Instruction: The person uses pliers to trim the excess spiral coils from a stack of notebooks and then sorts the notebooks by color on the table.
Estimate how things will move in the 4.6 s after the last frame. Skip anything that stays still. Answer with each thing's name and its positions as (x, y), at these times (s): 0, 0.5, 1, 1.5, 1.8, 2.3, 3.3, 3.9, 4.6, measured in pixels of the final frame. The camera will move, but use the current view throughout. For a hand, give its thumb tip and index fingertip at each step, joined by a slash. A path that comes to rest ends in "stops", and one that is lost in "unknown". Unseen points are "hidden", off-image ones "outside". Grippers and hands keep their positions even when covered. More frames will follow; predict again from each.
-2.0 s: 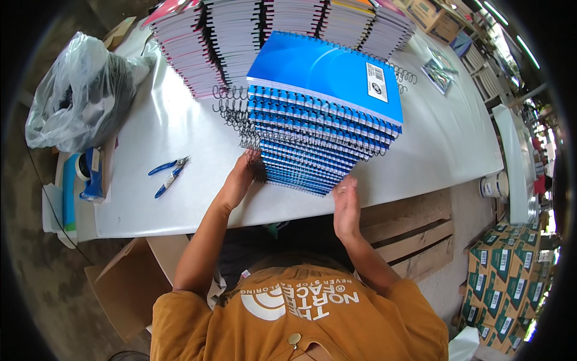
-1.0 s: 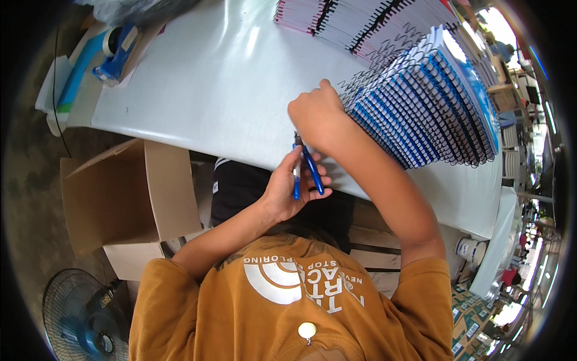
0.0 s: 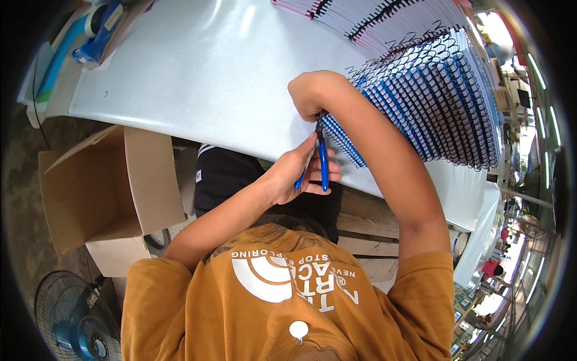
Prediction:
blue-handled pliers: (318, 153) (319, 150) (317, 149) (322, 152) (324, 154) (333, 148) (337, 144) (340, 148) (348, 135)
left hand: (311, 133)/(333, 156) (310, 128)/(336, 152) (304, 131)/(331, 154) (315, 127)/(337, 153) (316, 131)/(341, 159) (324, 121)/(345, 151) (325, 116)/(352, 145) (327, 125)/(349, 155) (335, 103)/(358, 137)
right hand: (321, 112)/(316, 111) (321, 110)/(313, 109) (322, 108)/(313, 107) (331, 105)/(320, 106) (331, 103)/(320, 103) (329, 102)/(319, 101) (341, 98)/(327, 94) (345, 91)/(332, 83) (356, 82)/(344, 83)

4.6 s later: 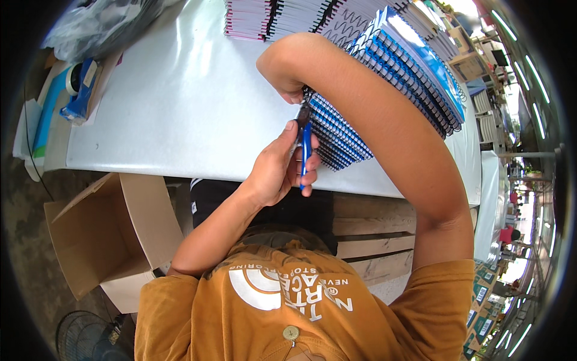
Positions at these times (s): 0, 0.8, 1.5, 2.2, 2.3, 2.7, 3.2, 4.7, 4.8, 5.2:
blue-handled pliers: (303, 144) (312, 139) (323, 136) (325, 129) (323, 132) (322, 129) (322, 125) (319, 120) (321, 121) (333, 122)
bunch of black coil clippings: hidden hidden hidden (329, 58) (331, 56) (333, 55) (334, 48) (337, 24) stops
left hand: (288, 118)/(317, 144) (296, 111)/(333, 134) (305, 108)/(342, 133) (305, 100)/(343, 129) (295, 103)/(336, 133) (304, 98)/(338, 132) (293, 101)/(345, 130) (303, 89)/(349, 122) (304, 90)/(353, 122) (316, 85)/(366, 118)
right hand: (306, 92)/(297, 96) (312, 92)/(304, 87) (315, 79)/(306, 81) (328, 72)/(313, 67) (326, 69)/(312, 68) (324, 67)/(311, 68) (325, 58)/(313, 51) (314, 55)/(311, 48) stops

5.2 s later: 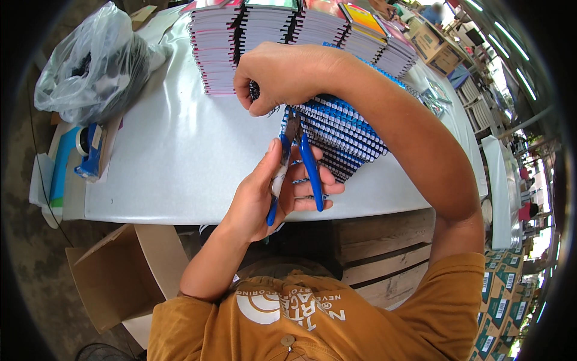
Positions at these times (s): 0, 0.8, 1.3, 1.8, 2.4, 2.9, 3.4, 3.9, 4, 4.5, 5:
blue-handled pliers: (293, 162) (281, 160) (285, 159) (294, 156) (214, 142) (185, 171) (185, 171) (198, 168) (194, 167) (302, 147) (294, 145)
bunch of black coil clippings: (254, 91) (248, 90) (240, 93) (239, 83) outside (201, 192) (61, 61) (75, 47) (75, 47) hidden hidden
left hand: (266, 137)/(318, 152) (252, 139)/(300, 157) (252, 138)/(307, 153) (261, 127)/(319, 146) (213, 149)/(211, 143) (190, 184)/(210, 171) (53, 80)/(79, 56) (206, 184)/(185, 168) (200, 176)/(186, 166) (278, 138)/(336, 150) (287, 148)/(299, 157)
right hand: (260, 111)/(259, 104) (249, 107)/(248, 101) (230, 106)/(233, 99) (223, 93)/(225, 88) (190, 52)/(194, 41) (193, 192)/(192, 180) (225, 185)/(227, 169) (257, 219)/(249, 213) (284, 213)/(280, 203) (330, 112)/(331, 94) (328, 117)/(332, 97)

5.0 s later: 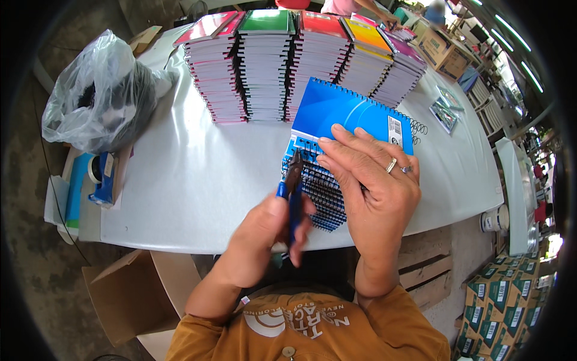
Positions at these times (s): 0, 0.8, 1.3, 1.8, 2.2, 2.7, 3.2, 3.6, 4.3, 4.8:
blue-handled pliers: (292, 194) (280, 210) (281, 210) (280, 193) (282, 193) (277, 193) (275, 198) (278, 200) (274, 216) (278, 213)
left hand: (284, 198)/(301, 200) (255, 191)/(311, 210) (254, 197)/(314, 211) (279, 200)/(290, 188) (287, 201)/(284, 190) (281, 200)/(281, 192) (278, 203)/(284, 196) (284, 207)/(282, 195) (254, 194)/(303, 210) (264, 199)/(301, 207)
right hand: (326, 163)/(328, 143) (327, 168)/(333, 145) (326, 175)/(333, 144) (329, 175)/(335, 141) (331, 173)/(335, 138) (332, 178)/(336, 129) (334, 184)/(324, 123) (336, 184)/(324, 122) stops

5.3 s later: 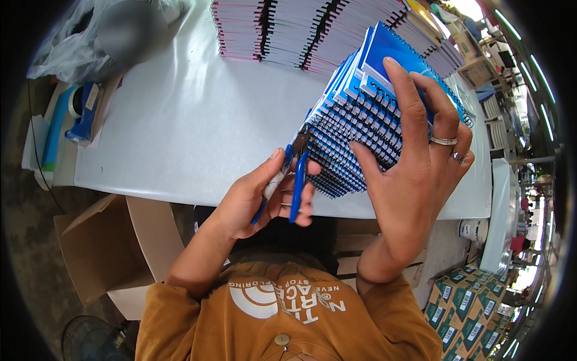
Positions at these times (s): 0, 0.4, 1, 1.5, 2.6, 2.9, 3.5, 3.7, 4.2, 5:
blue-handled pliers: (289, 171) (288, 178) (290, 177) (287, 161) (280, 182) (284, 167) (284, 183) (284, 182) (281, 189) (281, 176)
left hand: (285, 155)/(312, 168) (269, 154)/(315, 176) (273, 161)/(307, 174) (284, 160)/(290, 161) (269, 160)/(304, 178) (285, 171)/(285, 164) (274, 171)/(299, 178) (277, 174)/(297, 182) (266, 168)/(304, 184) (280, 179)/(286, 183)

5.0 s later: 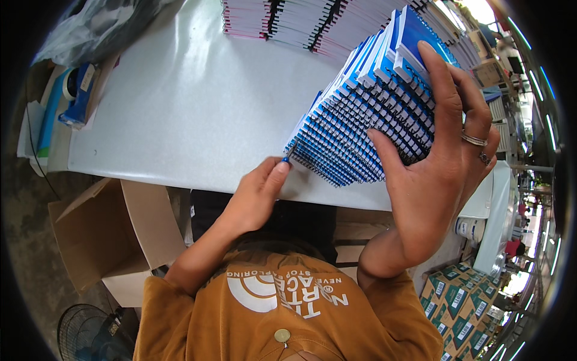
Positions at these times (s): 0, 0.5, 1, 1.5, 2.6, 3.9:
blue-handled pliers: (285, 161) (282, 157) (283, 159) (282, 162) (279, 165) (275, 167)
left hand: (284, 164)/(290, 169) (280, 158)/(286, 169) (287, 163)/(278, 165) (287, 166)/(280, 170) (283, 169)/(272, 175) (276, 171)/(262, 174)
right hand: (391, 140)/(421, 55) (387, 138)/(421, 55) (396, 131)/(413, 58) (384, 135)/(414, 56) (387, 135)/(426, 76) (386, 144)/(442, 112)

